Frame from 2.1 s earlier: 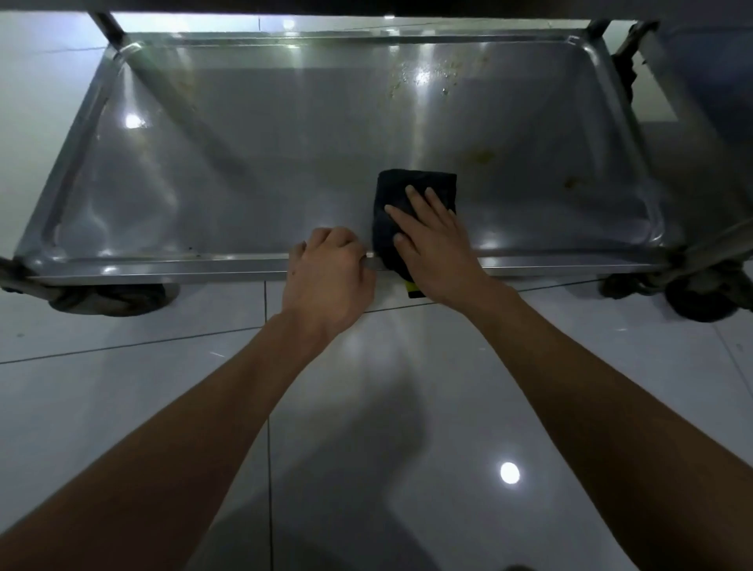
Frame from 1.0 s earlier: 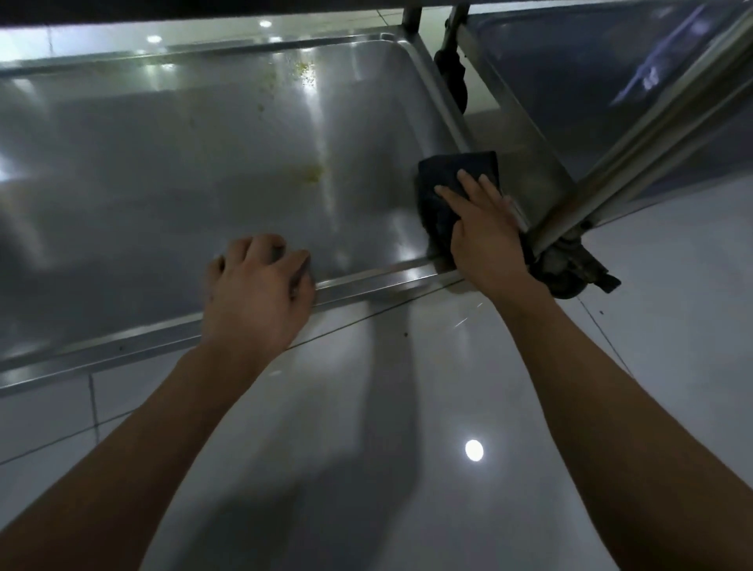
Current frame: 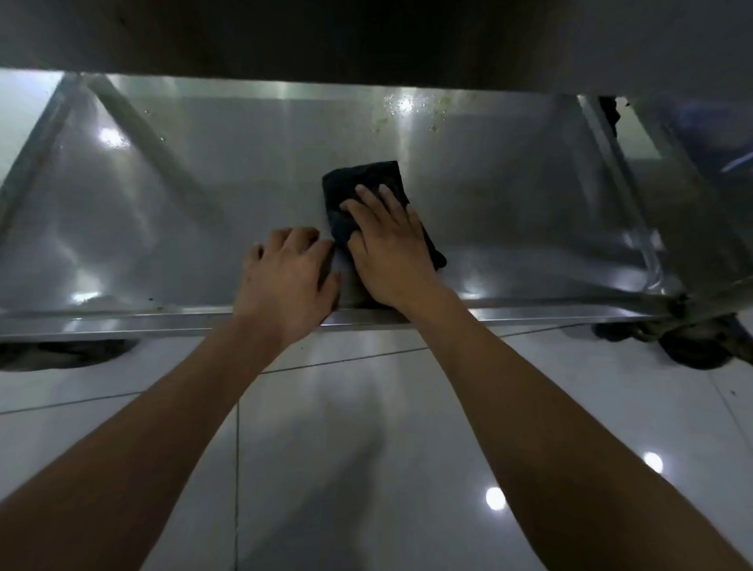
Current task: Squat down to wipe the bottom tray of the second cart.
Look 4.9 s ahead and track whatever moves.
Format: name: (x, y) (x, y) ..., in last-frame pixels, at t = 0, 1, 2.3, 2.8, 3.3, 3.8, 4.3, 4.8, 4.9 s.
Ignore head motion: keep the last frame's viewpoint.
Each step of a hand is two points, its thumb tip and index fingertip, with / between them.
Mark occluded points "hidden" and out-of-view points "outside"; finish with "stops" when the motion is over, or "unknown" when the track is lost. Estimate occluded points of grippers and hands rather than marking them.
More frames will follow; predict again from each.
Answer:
dark folded cleaning cloth: (368, 212) (623, 214) (429, 181) (626, 186) (483, 179) (530, 249) (616, 271) (606, 289) (597, 293)
left hand: (333, 274)/(324, 244) (492, 267)/(490, 242) (390, 254)/(388, 231) (492, 246)/(485, 234) (413, 254)/(406, 245) (461, 296)/(447, 290) (467, 313)/(458, 299) (477, 332)/(471, 313) (482, 333)/(471, 318)
right hand: (357, 236)/(351, 202) (611, 219)/(602, 189) (421, 190)/(409, 164) (616, 190)/(612, 164) (461, 187)/(458, 163) (513, 267)/(513, 233) (600, 296)/(600, 269) (582, 323)/(595, 286) (580, 330)/(589, 293)

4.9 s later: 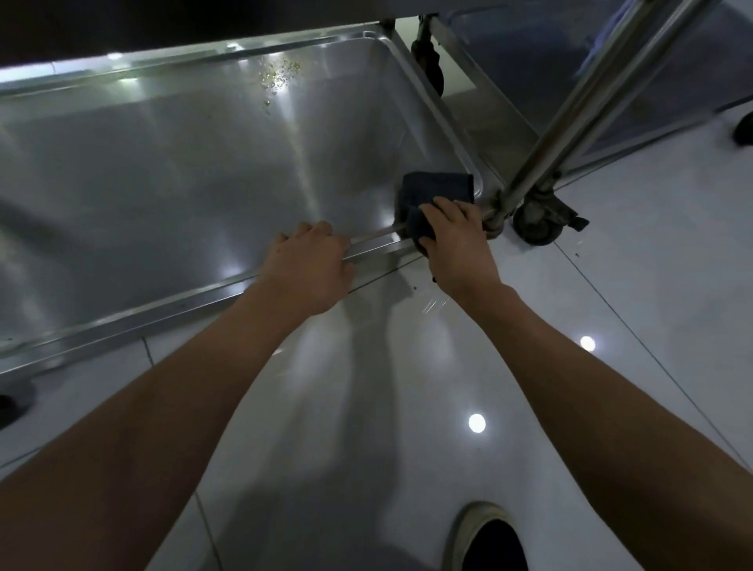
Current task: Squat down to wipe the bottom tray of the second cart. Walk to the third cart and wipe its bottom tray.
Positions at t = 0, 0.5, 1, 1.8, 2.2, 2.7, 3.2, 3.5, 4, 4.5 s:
dark folded cleaning cloth: (432, 202) (401, 260) hidden hidden hidden hidden hidden hidden hidden hidden
left hand: (348, 263)/(341, 255) (349, 280)/(349, 260) unknown
right hand: (428, 236)/(428, 205) (420, 275)/(410, 246) unknown

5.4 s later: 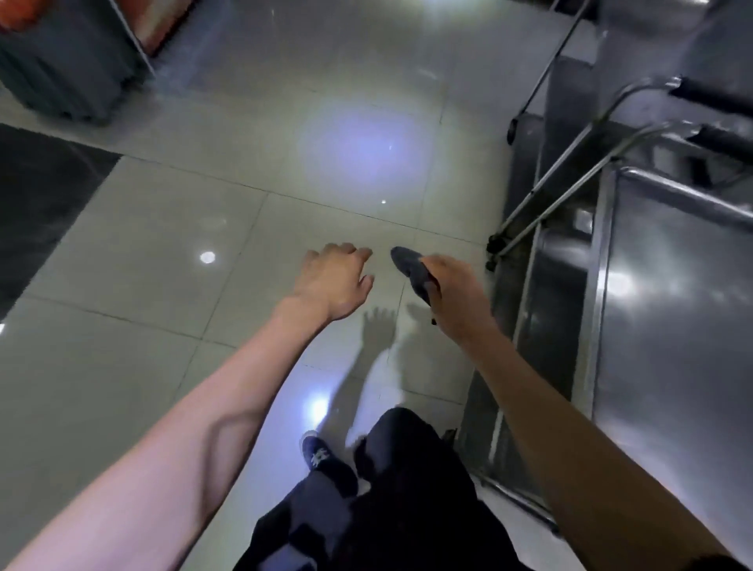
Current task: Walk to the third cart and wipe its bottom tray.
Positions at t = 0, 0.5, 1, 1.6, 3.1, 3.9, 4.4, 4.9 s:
dark folded cleaning cloth: (414, 273) (507, 218) (520, 225) (488, 244) (503, 300) (503, 290) (510, 270) (503, 298)
left hand: (370, 273)/(365, 251) (470, 195)/(472, 185) (483, 180)/(494, 179) (474, 203)/(482, 209) (494, 271)/(498, 276) (488, 265)/(496, 268) (488, 260)/(496, 263) (488, 277)/(497, 279)
right hand: (434, 286)/(423, 285) (516, 230)/(511, 224) (520, 233)/(527, 225) (483, 253)/(489, 248) (496, 296)/(506, 300) (497, 284)/(510, 290) (502, 266)/(515, 266) (498, 293)/(511, 298)

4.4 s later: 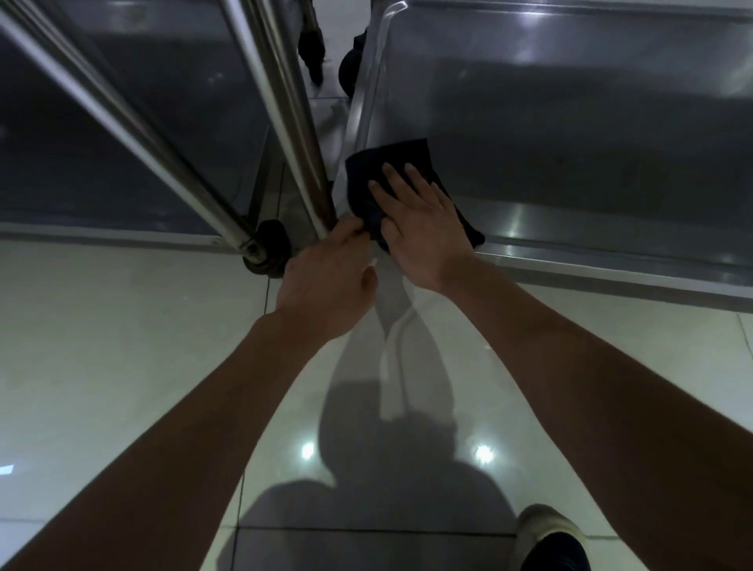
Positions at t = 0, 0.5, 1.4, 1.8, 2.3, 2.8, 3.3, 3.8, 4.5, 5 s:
dark folded cleaning cloth: (395, 192) (508, 205) (679, 222) (538, 193) (393, 162) (493, 162) (710, 192) (607, 170) (400, 130) (621, 190)
left hand: (366, 267)/(369, 240) (444, 262)/(437, 232) (554, 266)/(553, 237) (412, 233)/(405, 216) (395, 249)/(391, 224) (450, 236)/(430, 218) (543, 228)/(537, 212) (455, 201)/(444, 185) (417, 211)/(410, 180) (578, 261)/(581, 240)
right hand: (386, 216)/(375, 177) (498, 223)/(498, 183) (654, 232)/(667, 193) (509, 206)/(520, 166) (376, 177)/(366, 141) (478, 171)/(476, 135) (693, 195)/(704, 163) (582, 164)/(587, 131) (388, 137)/(378, 110) (611, 204)/(608, 172)

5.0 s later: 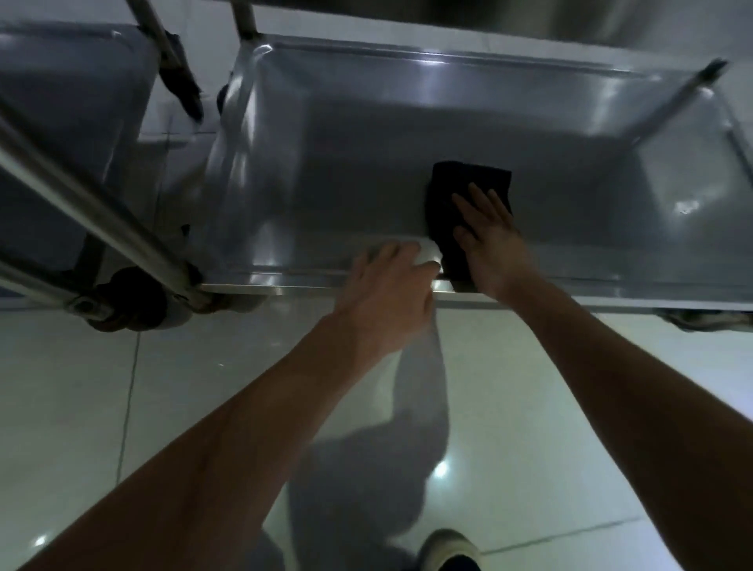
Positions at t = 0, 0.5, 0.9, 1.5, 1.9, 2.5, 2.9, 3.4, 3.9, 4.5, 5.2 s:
dark folded cleaning cloth: (468, 214) (497, 246) (494, 263) (541, 257) (708, 256) outside (608, 237) (567, 235) outside (703, 220) (566, 197)
left hand: (429, 285)/(435, 264) (449, 320)/(455, 275) (458, 330)/(456, 281) (516, 317)/(498, 290) (660, 312)/(651, 278) (669, 306)/(657, 282) (550, 272)/(529, 265) (551, 283)/(529, 267) (688, 268)/(677, 247) (599, 250)/(587, 233) (542, 249)/(527, 232)
right hand: (461, 228)/(457, 198) (485, 264)/(489, 230) (477, 284)/(484, 240) (527, 276)/(524, 236) (695, 273)/(694, 239) (742, 269)/(742, 239) (586, 254)/(587, 215) (555, 253)/(549, 212) (751, 243)/outside (683, 225)/(686, 194) (552, 204)/(546, 170)

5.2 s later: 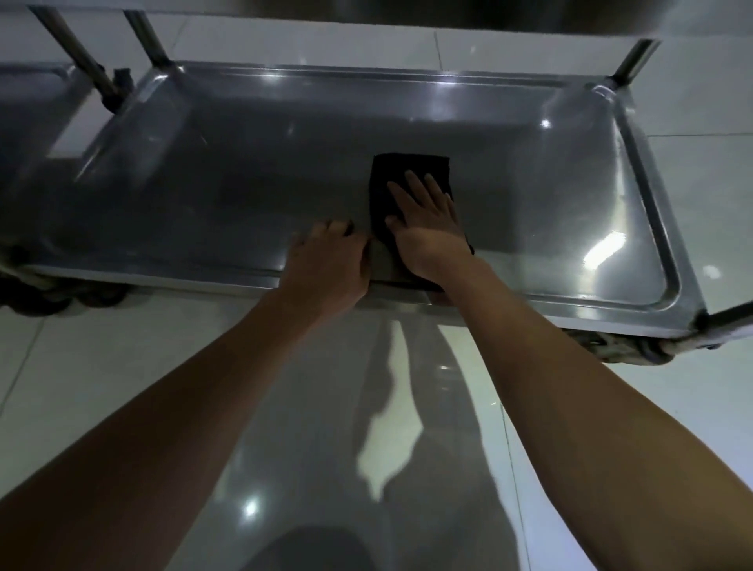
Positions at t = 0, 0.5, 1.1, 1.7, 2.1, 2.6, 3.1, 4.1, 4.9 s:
dark folded cleaning cloth: (412, 207) (626, 231) (656, 242) (409, 199) (465, 205) (632, 235) (631, 175) (541, 301) (491, 297)
left hand: (362, 258)/(361, 241) (481, 265)/(476, 244) (477, 277)/(471, 241) (408, 278)/(384, 244) (403, 282)/(394, 250) (562, 287)/(552, 273) (565, 291)/(549, 282) (477, 305)/(473, 282) (369, 355)/(373, 326)
right hand: (391, 213)/(393, 179) (605, 236)/(613, 203) (630, 239)/(644, 206) (388, 210)/(382, 177) (446, 210)/(447, 176) (611, 238)/(620, 204) (606, 181)/(620, 150) (513, 335)/(531, 284) (480, 322)/(489, 281)

